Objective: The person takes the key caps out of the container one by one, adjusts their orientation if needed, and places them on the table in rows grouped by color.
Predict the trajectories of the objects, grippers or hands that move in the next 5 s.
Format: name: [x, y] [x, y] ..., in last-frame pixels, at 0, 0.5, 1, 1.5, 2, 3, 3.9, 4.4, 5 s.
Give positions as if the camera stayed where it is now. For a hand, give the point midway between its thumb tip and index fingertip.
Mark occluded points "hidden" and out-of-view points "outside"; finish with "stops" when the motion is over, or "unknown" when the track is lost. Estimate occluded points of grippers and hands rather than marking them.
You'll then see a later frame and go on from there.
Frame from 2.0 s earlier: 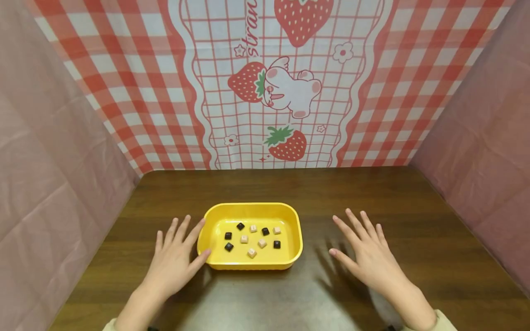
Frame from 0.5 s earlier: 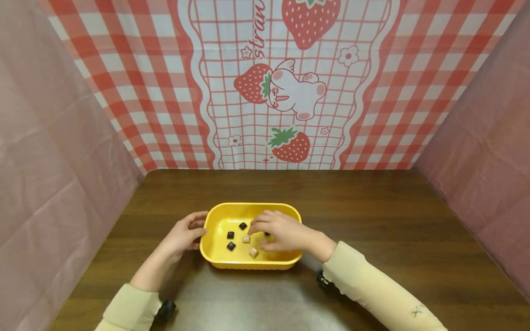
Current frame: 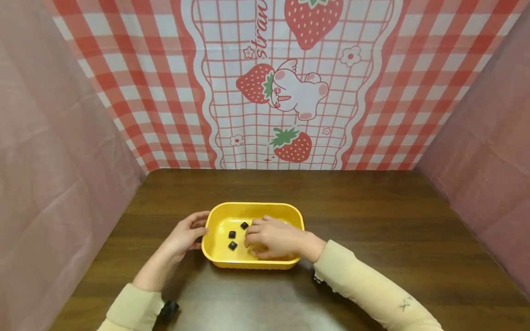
pale pink keycap: [254, 251] [262, 242] [270, 233] [278, 224] [310, 211] [318, 215] stops
right hand: [255, 250] [258, 249] [261, 246] [281, 225] [313, 212] [322, 215] [322, 211] [312, 207] [288, 219]

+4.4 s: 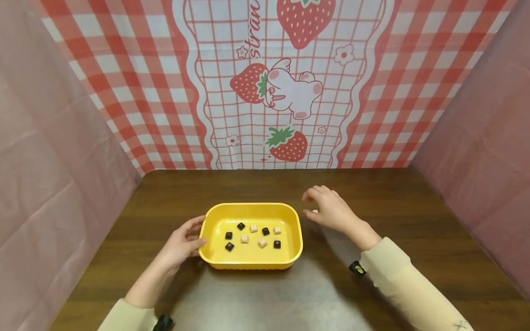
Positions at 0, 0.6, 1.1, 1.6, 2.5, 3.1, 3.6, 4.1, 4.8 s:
pale pink keycap: [263, 243] [263, 243] [263, 243] [263, 243] [263, 238] [280, 222] [300, 210] [322, 205] [326, 212]
right hand: [308, 206] [284, 218] [270, 235] [265, 239] [268, 236] [284, 223] [305, 210] [326, 206] [332, 212]

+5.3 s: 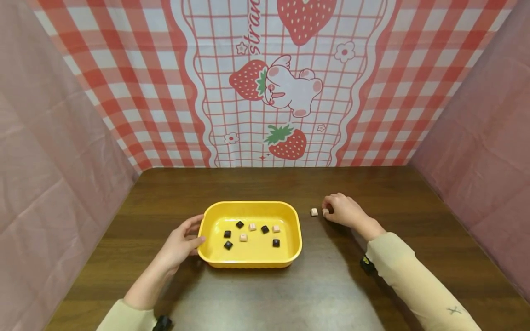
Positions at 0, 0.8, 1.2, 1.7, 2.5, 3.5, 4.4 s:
pale pink keycap: [276, 229] [276, 229] [276, 229] [276, 229] [276, 229] [276, 228] [292, 215]
right hand: [330, 211] [317, 207] [304, 205] [290, 211] [279, 225] [281, 225] [294, 215]

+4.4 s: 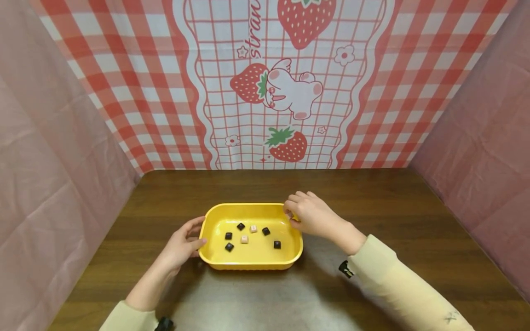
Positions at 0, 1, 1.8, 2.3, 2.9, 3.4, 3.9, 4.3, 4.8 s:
pale pink keycap: [292, 217] [326, 205] [336, 211] stops
right hand: [295, 216] [330, 205] [341, 212] [341, 213] [340, 213] [332, 209] [312, 210] [288, 218] [264, 230]

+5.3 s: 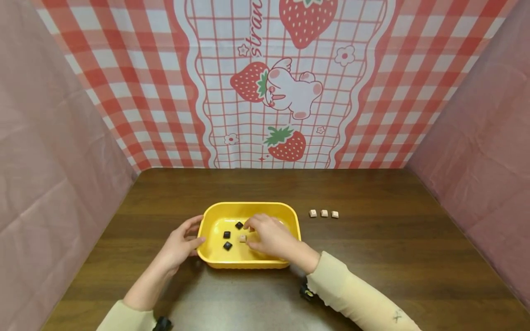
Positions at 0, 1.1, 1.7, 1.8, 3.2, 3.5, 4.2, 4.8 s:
pale pink keycap: [243, 238] [246, 243] [249, 244] [250, 242] [299, 215] [317, 208] [342, 205] [346, 211]
right hand: [251, 234] [251, 244] [255, 244] [256, 242] [303, 217] [322, 210] [346, 207] [350, 212]

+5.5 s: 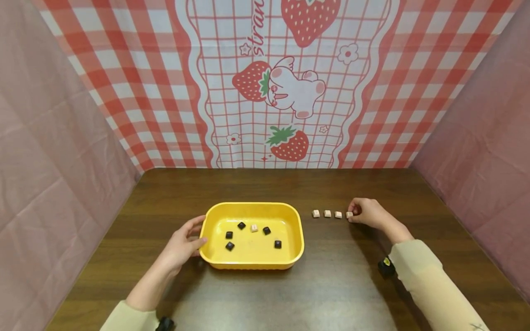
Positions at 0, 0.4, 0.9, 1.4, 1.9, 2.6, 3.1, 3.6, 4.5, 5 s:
right hand: [354, 215] [354, 213] [348, 207] [332, 202] [310, 201] [280, 208] [263, 219] [258, 224] [262, 228] [266, 225]

